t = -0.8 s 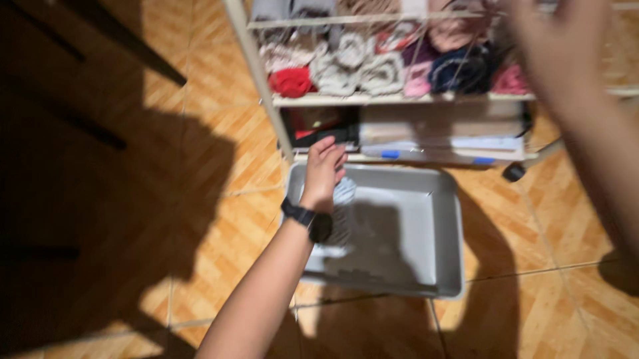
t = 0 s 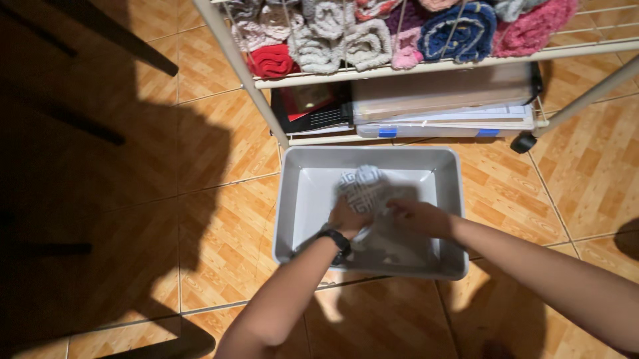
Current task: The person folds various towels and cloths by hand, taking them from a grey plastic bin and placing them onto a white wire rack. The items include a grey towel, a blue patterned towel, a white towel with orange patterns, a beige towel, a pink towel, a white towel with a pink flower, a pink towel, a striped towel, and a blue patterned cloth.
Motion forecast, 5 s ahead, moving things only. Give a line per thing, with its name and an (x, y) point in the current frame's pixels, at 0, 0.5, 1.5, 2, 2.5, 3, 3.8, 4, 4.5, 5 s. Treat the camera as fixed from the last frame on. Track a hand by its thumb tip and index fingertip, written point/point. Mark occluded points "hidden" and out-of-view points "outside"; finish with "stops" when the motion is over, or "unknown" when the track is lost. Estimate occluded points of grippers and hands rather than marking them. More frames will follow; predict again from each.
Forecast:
rolled blue and white patterned cloth: (362, 194) (413, 168) (460, 182) (537, 182) (493, 163) (493, 179) (405, 169) (464, 142) (431, 185) outside
left hand: (373, 216)/(353, 192) (408, 219)/(403, 161) (444, 237)/(444, 154) (482, 230)/(449, 122) (521, 214)/(463, 111) (500, 241)/(481, 127) (436, 201)/(463, 103) (414, 157)/(367, 70) (394, 144)/(400, 119) (330, 87)/(346, 79)
right hand: (396, 219)/(387, 203) (424, 190)/(392, 168) (590, 76)/(521, 95) (576, 86)/(498, 114) (577, 105)/(501, 125) (597, 138)/(482, 86) (442, 189)/(441, 128) (510, 164)/(514, 104) (482, 212)/(476, 174) outside

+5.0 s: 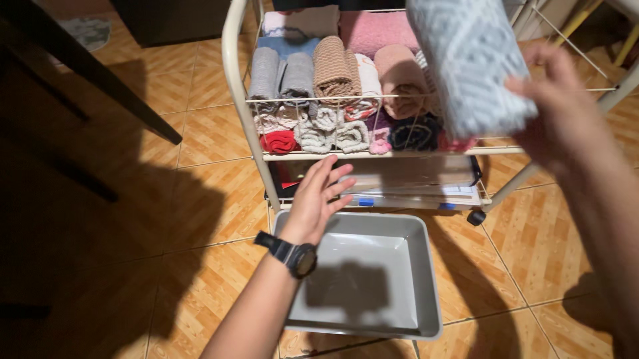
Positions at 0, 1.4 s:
rolled blue and white patterned cloth: (469, 62) (378, 75)
right hand: (504, 85)/(515, 62) (395, 74)/(401, 57)

